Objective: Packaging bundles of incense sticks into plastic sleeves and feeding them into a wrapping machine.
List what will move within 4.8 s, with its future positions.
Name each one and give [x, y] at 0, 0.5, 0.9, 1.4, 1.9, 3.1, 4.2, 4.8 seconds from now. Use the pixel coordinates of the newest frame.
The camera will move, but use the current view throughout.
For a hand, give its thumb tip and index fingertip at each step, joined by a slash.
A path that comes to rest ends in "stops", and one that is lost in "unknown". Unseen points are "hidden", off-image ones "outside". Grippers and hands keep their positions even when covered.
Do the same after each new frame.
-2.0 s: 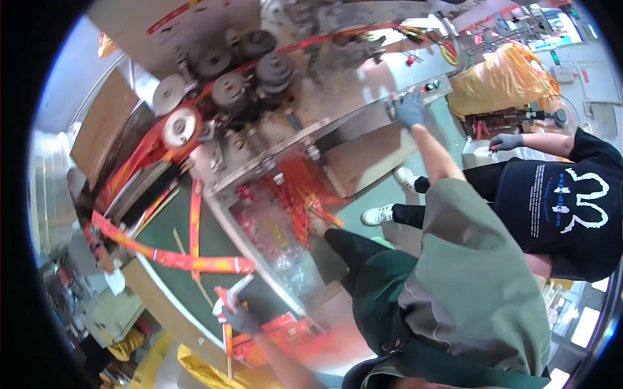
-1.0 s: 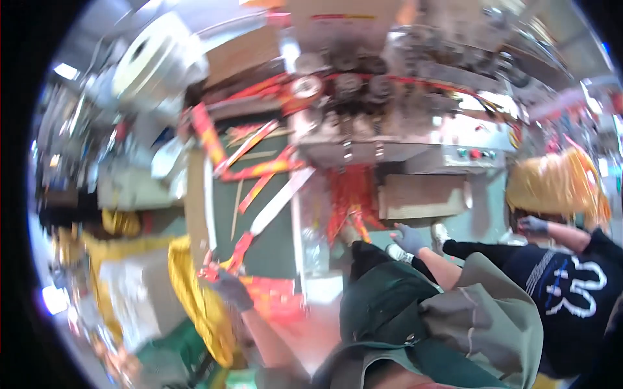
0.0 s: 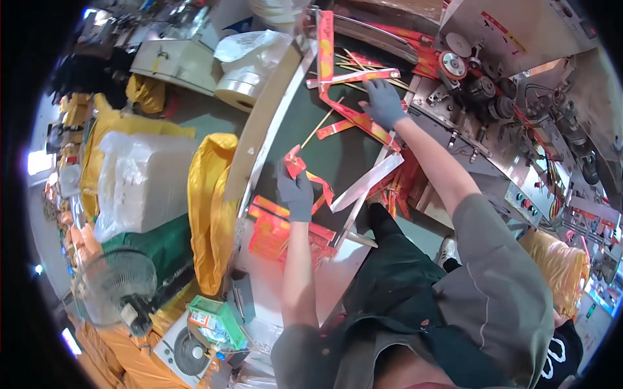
long crumpled red wrapper strip: [358, 119] [362, 124] [377, 139] [369, 167] [305, 220] [215, 252] [231, 225] [213, 220]
single wooden stick: [322, 123] [328, 124] [279, 92] [245, 244] [243, 271] [158, 219] hidden hidden
small bunch of torn sleeves and sticks: [355, 77] [348, 79] [338, 107] [342, 101] [322, 182] [195, 230] hidden hidden
yellow woven waste sack: [210, 209] [210, 209] [210, 209] [210, 209] [210, 209] [210, 209] [210, 214] [221, 219]
left hand: [298, 164]/[296, 151] [308, 150]/[299, 143] [278, 135]/[268, 136] [271, 216]/[267, 212] [268, 249]/[270, 241] [214, 240]/[197, 232] [230, 241]/[219, 227] [212, 260]/[212, 256]
right hand: [362, 104]/[365, 80] [372, 82]/[368, 74] [370, 117]/[368, 100] [369, 129]/[370, 115] [337, 210]/[335, 174] [233, 262]/[223, 244] [239, 212]/[236, 209] [255, 210]/[254, 208]

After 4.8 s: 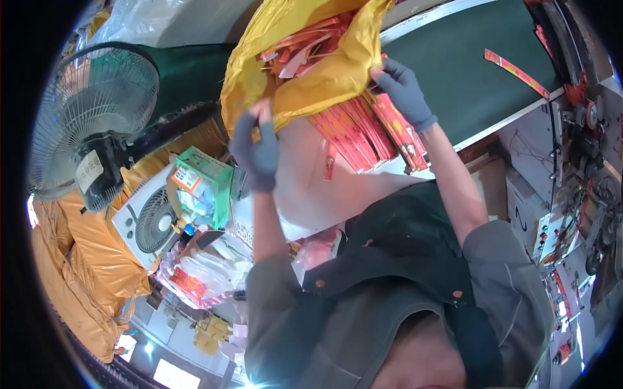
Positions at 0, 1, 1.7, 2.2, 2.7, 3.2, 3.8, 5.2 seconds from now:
yellow woven waste sack: [307, 58] [295, 32] stops
single red sleeve: [517, 73] [517, 73] [517, 73] [510, 76] [514, 78] hidden hidden [458, 70]
bundle of red and yellow sleeves: [580, 73] [580, 73] [580, 73] [565, 46] [525, 50] [508, 75] [510, 70] [475, 55]
left hand: [265, 111]/[267, 105] [243, 134]/[225, 123] [484, 102]/[489, 63] [487, 112]/[475, 55] [494, 116]/[480, 60] [488, 126]/[461, 84] [490, 119]/[475, 92] [455, 77]/[450, 73]
right hand: [375, 73]/[367, 69] [451, 156]/[447, 155] [551, 193]/[551, 194] [573, 61]/[575, 58] [538, 47]/[531, 49] [544, 41]/[539, 35] [543, 102]/[549, 80] [555, 71]/[570, 78]

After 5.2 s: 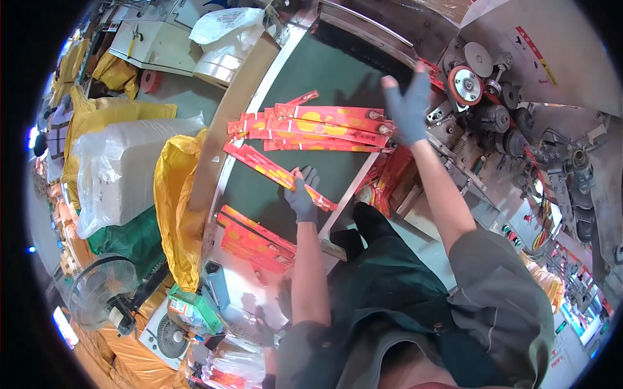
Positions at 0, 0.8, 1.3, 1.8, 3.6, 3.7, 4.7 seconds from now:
bundle of red and yellow sleeves: [316, 127] [316, 127] [316, 127] [311, 127] [278, 143] [277, 154] [337, 243]
left hand: [296, 172]/[297, 168] [299, 170]/[301, 167] [300, 170]/[302, 168] [299, 169]/[303, 167] [278, 180]/[250, 166] [273, 191]/[252, 173] [277, 226]/[275, 194]
right hand: [384, 80]/[418, 63] [424, 46]/[420, 52] [364, 71]/[383, 55] [313, 99]/[306, 91] [301, 201]/[289, 171] [299, 214]/[287, 181] [331, 305]/[317, 276]

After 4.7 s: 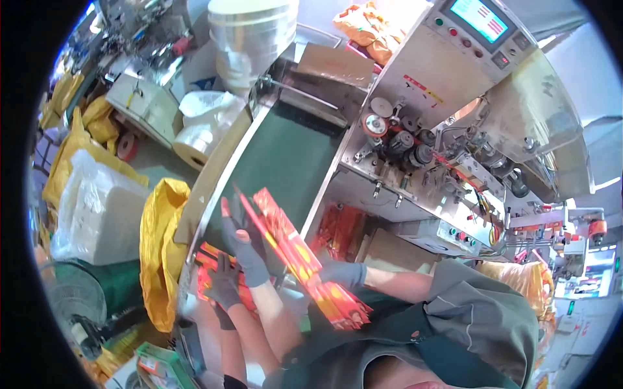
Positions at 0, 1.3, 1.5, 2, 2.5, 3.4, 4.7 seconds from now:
bundle of red and yellow sleeves: [302, 261] [337, 276] [328, 272] [291, 276] [330, 302] [415, 277] [438, 262]
left hand: [249, 252]/[245, 229] [317, 215]/[306, 207] [327, 255]/[292, 234] [325, 277]/[312, 244] [346, 336]/[358, 322] [400, 337]/[400, 321] [452, 314]/[446, 308]
right hand: [308, 288]/[290, 277] [339, 296]/[324, 287] [336, 291]/[316, 275] [351, 301]/[333, 264] [395, 287]/[348, 232] [483, 263]/[476, 250] [485, 294]/[486, 293]

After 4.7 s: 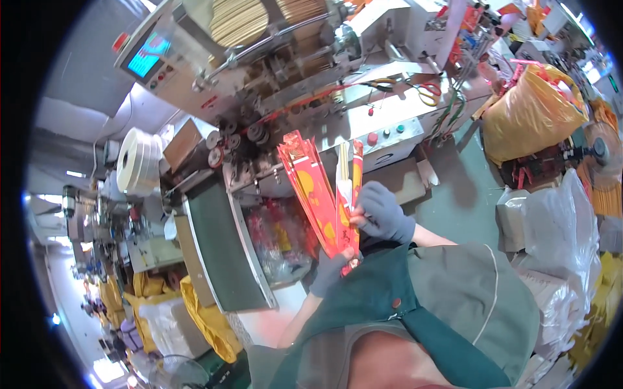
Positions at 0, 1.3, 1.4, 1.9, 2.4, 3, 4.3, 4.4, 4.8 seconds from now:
bundle of red and yellow sleeves: [319, 202] [392, 190] [394, 190] [363, 188] [366, 185] [360, 185] [377, 180] [381, 179] [354, 188]
handful of wooden sticks: hidden hidden hidden [438, 189] [424, 174] [407, 157] [428, 133] [428, 132] [401, 146]
left hand: [352, 251]/[351, 244] [382, 251]/[366, 222] [382, 254]/[367, 223] [373, 252]/[364, 226] [377, 254]/[369, 219] [375, 251]/[371, 225] [381, 246]/[367, 220] [381, 245]/[363, 217] [373, 251]/[368, 230]
right hand: [356, 213]/[363, 209] [420, 164]/[411, 166] [434, 152]/[425, 152] [429, 149]/[424, 153] [424, 142]/[423, 156] [397, 166]/[391, 167] [410, 134]/[412, 135] [409, 133]/[410, 136] [387, 155]/[378, 151]

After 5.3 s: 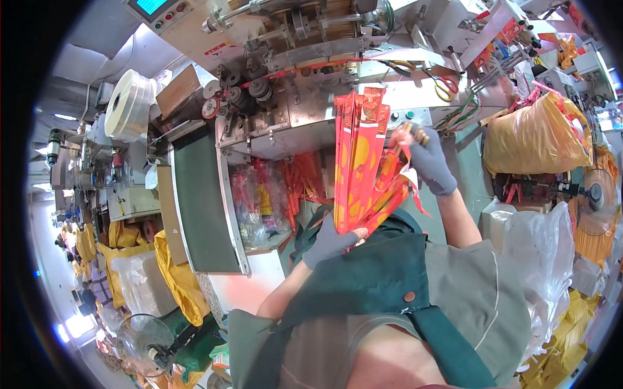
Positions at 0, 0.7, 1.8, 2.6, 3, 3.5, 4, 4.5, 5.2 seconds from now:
bundle of red and yellow sleeves: [362, 163] [343, 165] [328, 163] [235, 141] [237, 137] [249, 140] [250, 146] [246, 147] [226, 162]
handful of wooden sticks: [419, 135] [427, 124] [378, 125] [260, 89] [253, 101] hidden outside hidden hidden
left hand: [364, 232]/[361, 212] [357, 238]/[351, 205] [351, 231]/[342, 203] [276, 204]/[274, 180] [271, 202]/[269, 174] [268, 208]/[268, 185] [266, 210]/[264, 186] [265, 212]/[266, 187] [254, 210]/[252, 193]
right hand: [408, 132]/[400, 137] [411, 124]/[404, 128] [358, 144]/[351, 138] [242, 117]/[243, 117] [238, 118]/[240, 120] unknown

